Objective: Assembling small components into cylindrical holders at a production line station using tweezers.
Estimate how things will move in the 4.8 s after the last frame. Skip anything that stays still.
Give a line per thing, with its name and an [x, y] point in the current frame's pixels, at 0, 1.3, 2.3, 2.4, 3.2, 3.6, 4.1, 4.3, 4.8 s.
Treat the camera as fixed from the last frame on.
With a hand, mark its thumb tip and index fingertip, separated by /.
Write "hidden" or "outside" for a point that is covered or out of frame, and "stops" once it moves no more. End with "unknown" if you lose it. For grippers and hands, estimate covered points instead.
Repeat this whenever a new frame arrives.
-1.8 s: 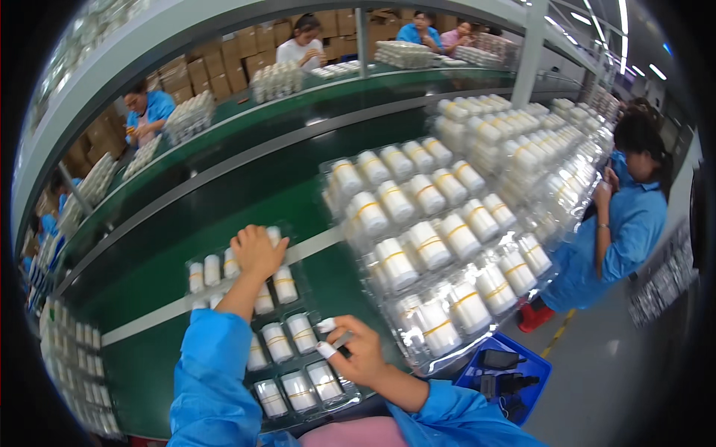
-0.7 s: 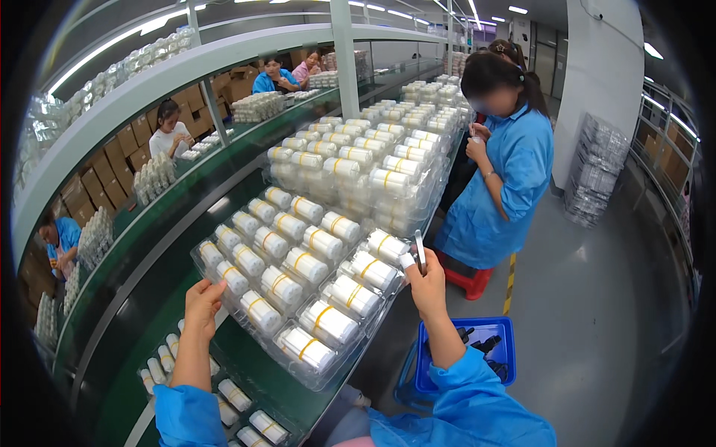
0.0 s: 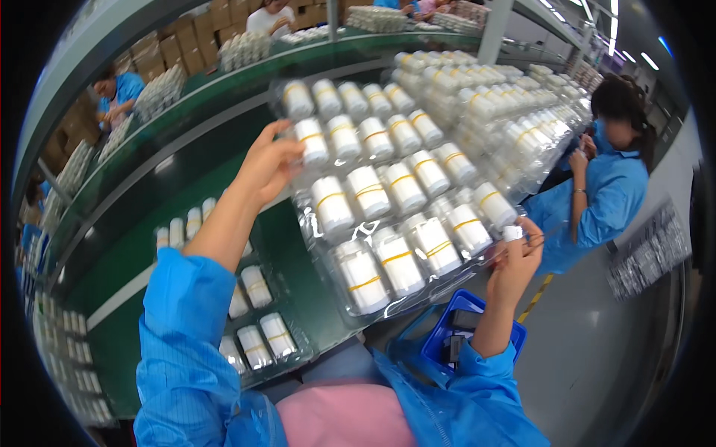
metal tweezers: [509, 240] [527, 239] [507, 214] [506, 214] [470, 246] [383, 300] [436, 180] [425, 168] [427, 145]
white cylinder with yellow rubber band: [397, 97] [391, 105] [385, 105] [387, 107] [400, 110] [389, 128] [386, 142] stops
clear plastic tray of white cylinders: [392, 188] [384, 193] [372, 186] [374, 188] [361, 190] [300, 185] [280, 177] [282, 180] [286, 176]
stack of clear trays of white cylinders: [386, 223] [379, 220] [364, 208] [364, 210] [354, 214] [303, 213] [292, 205] stops
left hand: [302, 148]/[293, 123] [280, 163]/[280, 172] [213, 279]/[213, 267] [225, 278]/[224, 264] [246, 270]/[286, 272] [166, 268]/[214, 285] [223, 268]/[247, 265] [229, 269]/[254, 265] [227, 268]/[248, 259]
right hand: [510, 231]/[524, 220] [513, 228]/[509, 223] [497, 217]/[487, 210] [495, 219]/[488, 212] [459, 249]/[448, 252] [364, 311]/[364, 294] [420, 188]/[421, 178] [413, 171]/[411, 159] [411, 154]/[410, 151]

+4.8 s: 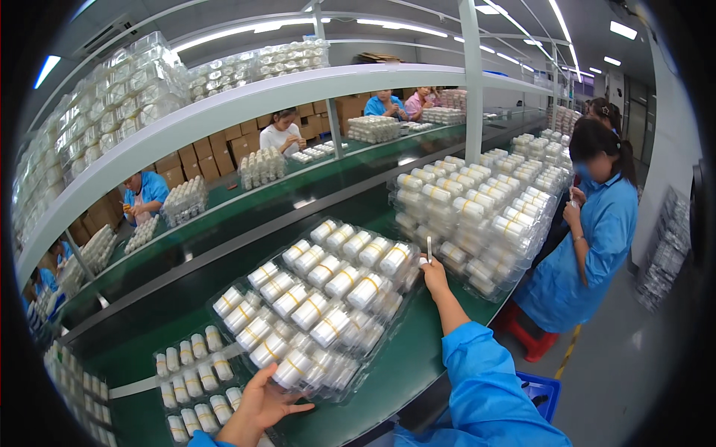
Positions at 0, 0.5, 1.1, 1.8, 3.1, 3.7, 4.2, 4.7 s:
metal tweezers: [430, 250] [462, 347] [498, 377] [473, 282] [513, 277] [510, 268] [461, 315] [366, 380]
white cylinder with yellow rubber band: [395, 258] [409, 329] [428, 358] [437, 352] [385, 338] [371, 343] [343, 373] [210, 445]
clear plastic tray of white cylinders: [313, 295] [324, 308] [349, 314] [352, 313] [393, 280] [393, 275] [365, 287] [216, 367]
stack of clear trays of white cylinders: [324, 317] [330, 332] [353, 334] [354, 334] [398, 308] [387, 307] stops
left hand: [272, 369]/[287, 364] [226, 348]/[245, 344] [221, 304]/[245, 316] [337, 376]/[327, 367] [335, 285]/[310, 269] [333, 269]/[319, 254] [299, 291]/[283, 263] [164, 363]/[152, 336]
right hand: [417, 262]/[416, 259] [450, 353]/[449, 344] [492, 371]/[480, 367] [462, 288]/[455, 282] [500, 281]/[498, 273] [490, 277]/[486, 268] [487, 293]/[483, 275] [323, 392]/[325, 363]

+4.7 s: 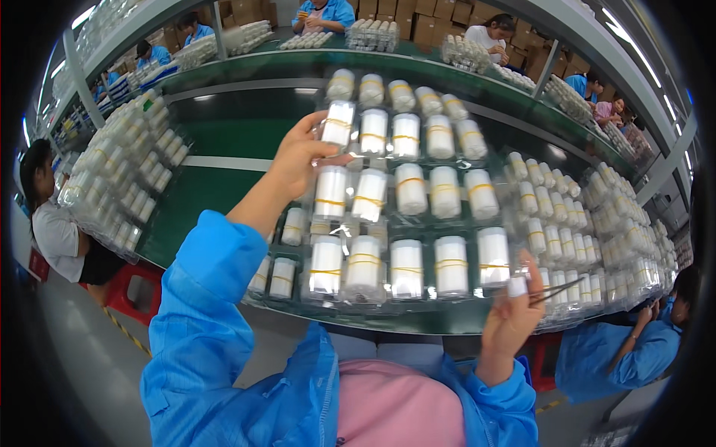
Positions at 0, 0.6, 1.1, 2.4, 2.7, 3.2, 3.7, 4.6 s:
metal tweezers: [553, 292] [450, 293] [436, 294] [534, 325] [500, 322] [495, 306] [460, 317] [452, 328]
white cylinder with yellow rubber band: [326, 266] [257, 265] [247, 269] [327, 260] [338, 259] [342, 275] [395, 325] [391, 322]
clear plastic tray of white cylinders: [285, 240] [285, 240] [319, 230] [399, 241] stops
clear plastic tray of white cylinders: [405, 188] [328, 204] [316, 208] [404, 217] stops
left hand: [337, 150]/[335, 116] [275, 175]/[280, 151] [253, 196]/[254, 188] [338, 253]/[324, 220] [340, 273]/[337, 246] [360, 298]/[345, 253] [395, 339]/[405, 298] [388, 340]/[396, 298]
right hand: [511, 278]/[524, 254] [406, 290]/[423, 269] [404, 303]/[418, 282] [527, 315]/[514, 301] [508, 308]/[493, 310] [483, 309]/[482, 297] [441, 323]/[442, 305] [406, 338]/[415, 318]

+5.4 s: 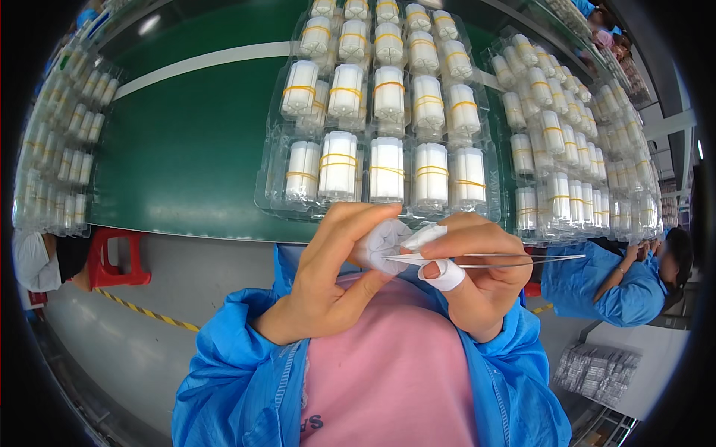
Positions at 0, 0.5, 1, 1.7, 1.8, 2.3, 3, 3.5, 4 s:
metal tweezers: [481, 259] [482, 263] [479, 297] [484, 268] [491, 270] [485, 303] [487, 271] stops
white cylinder with yellow rubber band: [386, 246] [386, 247] [384, 245] [387, 255] [388, 259] [387, 254] [390, 259] stops
left hand: [386, 269]/[391, 210] [386, 273]/[392, 212] [373, 266]/[397, 213] [391, 286]/[404, 223] [389, 286]/[405, 224] [386, 276]/[399, 222] [392, 288]/[407, 226] unknown
right hand: [416, 271]/[427, 245] [416, 269]/[425, 248] [405, 273]/[408, 261] [415, 273]/[421, 254] [417, 279]/[423, 261] [407, 283]/[415, 271] [415, 273]/[422, 253] [419, 266]/[428, 248] [421, 268]/[428, 251]

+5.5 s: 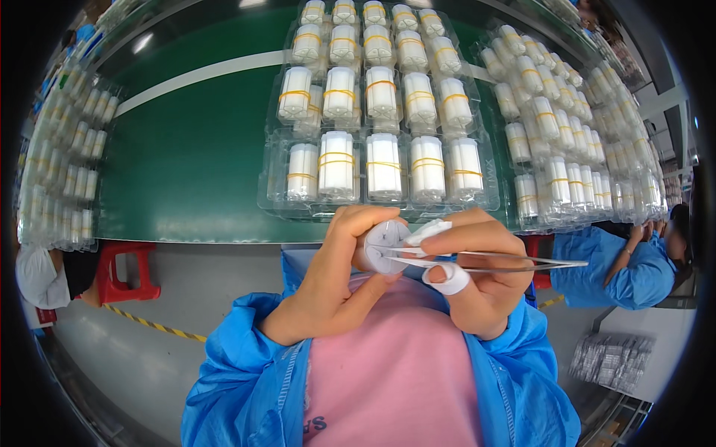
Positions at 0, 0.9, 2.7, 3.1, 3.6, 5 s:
white cylinder with yellow rubber band: [387, 246] [386, 246] [384, 259] stops
left hand: [393, 275]/[388, 212] [388, 273]/[390, 213] [392, 277]/[390, 230] stops
right hand: [421, 267]/[430, 240] [412, 263]/[419, 245] [414, 265]/[417, 247] [411, 268]/[413, 255] [411, 272]/[415, 257] [432, 274]/[441, 237]

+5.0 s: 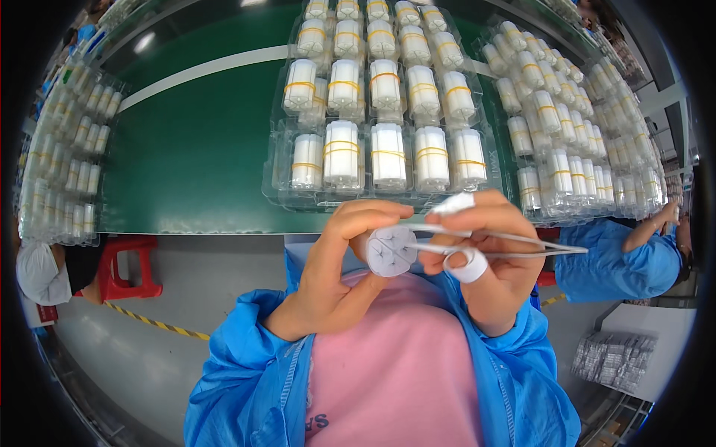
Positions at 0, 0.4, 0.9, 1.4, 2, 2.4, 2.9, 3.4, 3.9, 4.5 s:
metal tweezers: [490, 241] [480, 270] [481, 263] [480, 271] [469, 296] [485, 261] [483, 265] [480, 271] [484, 259] [481, 275]
white cylinder with yellow rubber band: [390, 249] [384, 247] [386, 244] [383, 244] [376, 237] [381, 249] [383, 254] [382, 254] stops
left hand: [393, 269]/[393, 218] [391, 261]/[386, 217] [391, 259]/[387, 214] [392, 260]/[384, 216] [385, 258]/[379, 217] [392, 269]/[382, 220] [389, 270]/[383, 223] [392, 270]/[385, 223] [391, 267]/[385, 221] [387, 263]/[385, 223]
right hand: [437, 259]/[446, 220] [407, 277]/[416, 249] [406, 267]/[414, 247] [401, 271]/[409, 250] [389, 270]/[401, 254] [408, 263]/[415, 237] [406, 265]/[413, 246] [403, 268]/[411, 249] [409, 259]/[416, 239] [400, 261]/[407, 243]

